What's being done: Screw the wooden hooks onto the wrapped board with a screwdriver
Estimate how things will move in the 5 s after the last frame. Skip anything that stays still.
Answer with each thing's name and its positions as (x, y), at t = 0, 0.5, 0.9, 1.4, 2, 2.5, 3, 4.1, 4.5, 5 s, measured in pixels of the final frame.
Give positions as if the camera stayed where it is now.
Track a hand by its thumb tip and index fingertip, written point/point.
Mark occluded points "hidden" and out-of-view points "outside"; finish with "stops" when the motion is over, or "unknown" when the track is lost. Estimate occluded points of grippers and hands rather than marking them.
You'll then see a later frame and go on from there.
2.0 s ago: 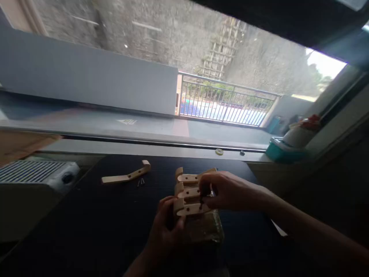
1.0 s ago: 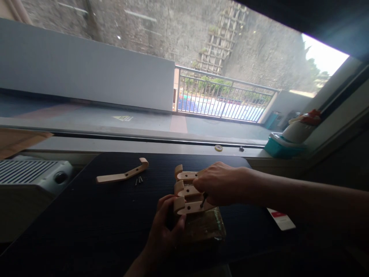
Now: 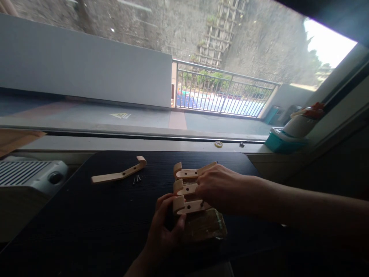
right hand: (206, 198)/(206, 204) (212, 200)/(210, 199) (205, 193)/(212, 195) (207, 198)/(207, 204) (210, 199)/(210, 204) (208, 195)/(213, 197) (205, 202)/(211, 208) (209, 198)/(210, 198) (211, 203)/(212, 210) (211, 201)/(209, 206)

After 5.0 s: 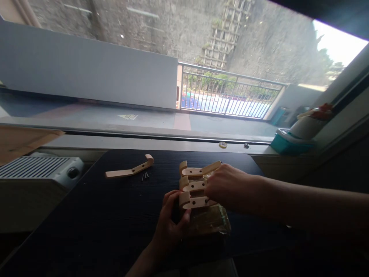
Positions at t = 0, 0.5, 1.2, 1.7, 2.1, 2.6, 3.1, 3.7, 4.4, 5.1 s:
tape-wrapped board with wooden hooks: (204, 201) (204, 201) (203, 201) (203, 201) (203, 200) (203, 200) (204, 200) (203, 201) (203, 197) (208, 194)
dark-handled screwdriver: (208, 199) (210, 196) (210, 198) (209, 198) (211, 195) (209, 198) (212, 194) (213, 193) (226, 197) (235, 183)
left hand: (186, 209)/(184, 195) (186, 209)/(184, 196) (187, 208)/(185, 196) (187, 209)/(185, 196) (186, 209)/(184, 197) (186, 209)/(184, 197) (186, 208)/(184, 196) (187, 208)/(184, 195) (201, 209)/(189, 196) (183, 170)/(186, 165)
right hand: (215, 198)/(213, 202) (213, 195)/(212, 194) (215, 196)/(218, 197) (218, 195)/(219, 201) (214, 192)/(220, 193) (214, 194)/(215, 198) (216, 194)/(213, 190) (211, 182)/(218, 184) (230, 200)/(224, 196) (240, 189)/(232, 184)

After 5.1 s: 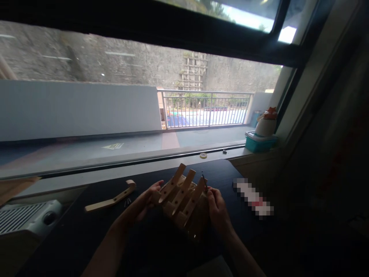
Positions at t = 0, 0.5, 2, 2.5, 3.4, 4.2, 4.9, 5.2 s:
tape-wrapped board with wooden hooks: (184, 203) (163, 200) (162, 198) (166, 201) stops
dark-handled screwdriver: (206, 187) (202, 185) (181, 195) (189, 199) (187, 198) (189, 197) (194, 202) (189, 198)
left hand: (159, 186)/(164, 181) (155, 203)/(145, 190) (165, 185)/(169, 176) (174, 193)/(172, 179) (178, 192)/(171, 180) stops
right hand: (210, 192)/(205, 189) (203, 188)/(201, 188) (183, 195)/(179, 192) (194, 205)/(184, 199) (198, 205)/(187, 199) (200, 203)/(189, 200) (196, 207)/(192, 197) (201, 205)/(190, 201)

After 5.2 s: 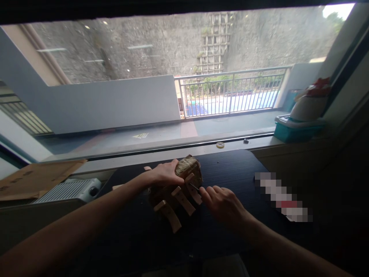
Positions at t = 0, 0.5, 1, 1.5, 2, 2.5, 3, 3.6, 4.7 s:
dark-handled screwdriver: (198, 190) (204, 195) (201, 192) (196, 189) (203, 194) (203, 192) (196, 190) stops
right hand: (211, 198)/(200, 193) (206, 201)/(200, 190) (203, 193)/(199, 190) (208, 198)/(198, 194) (203, 202)/(200, 187) (204, 193)/(202, 190) (211, 200)/(198, 195) (208, 203)/(196, 191) (203, 198)/(196, 195)

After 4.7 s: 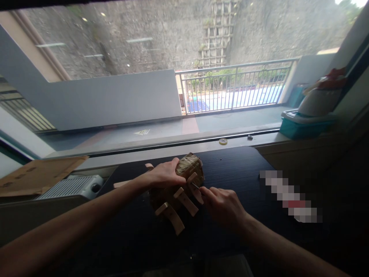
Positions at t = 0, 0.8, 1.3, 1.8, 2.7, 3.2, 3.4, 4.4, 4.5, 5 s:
dark-handled screwdriver: (199, 189) (197, 188) (199, 187) (201, 188) (201, 188) (200, 188) (199, 185) (204, 189) (203, 189) (206, 193)
right hand: (206, 197)/(199, 193) (206, 198)/(196, 188) (209, 196)/(199, 189) (202, 190)/(197, 189) (200, 191)/(195, 190) (214, 194)/(202, 193) (212, 191)/(202, 188) (207, 187)/(204, 189) (206, 189)/(203, 189) (205, 196)/(199, 190)

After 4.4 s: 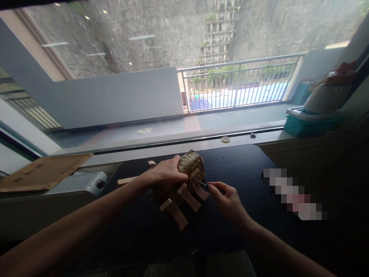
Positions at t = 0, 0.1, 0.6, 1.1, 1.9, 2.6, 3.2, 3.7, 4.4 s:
right hand: (210, 184)/(206, 186) (209, 186)/(205, 186) (207, 192)/(201, 186) (212, 194)/(201, 188) (214, 192)/(201, 188) (213, 193)/(202, 186) (205, 193)/(204, 183) stops

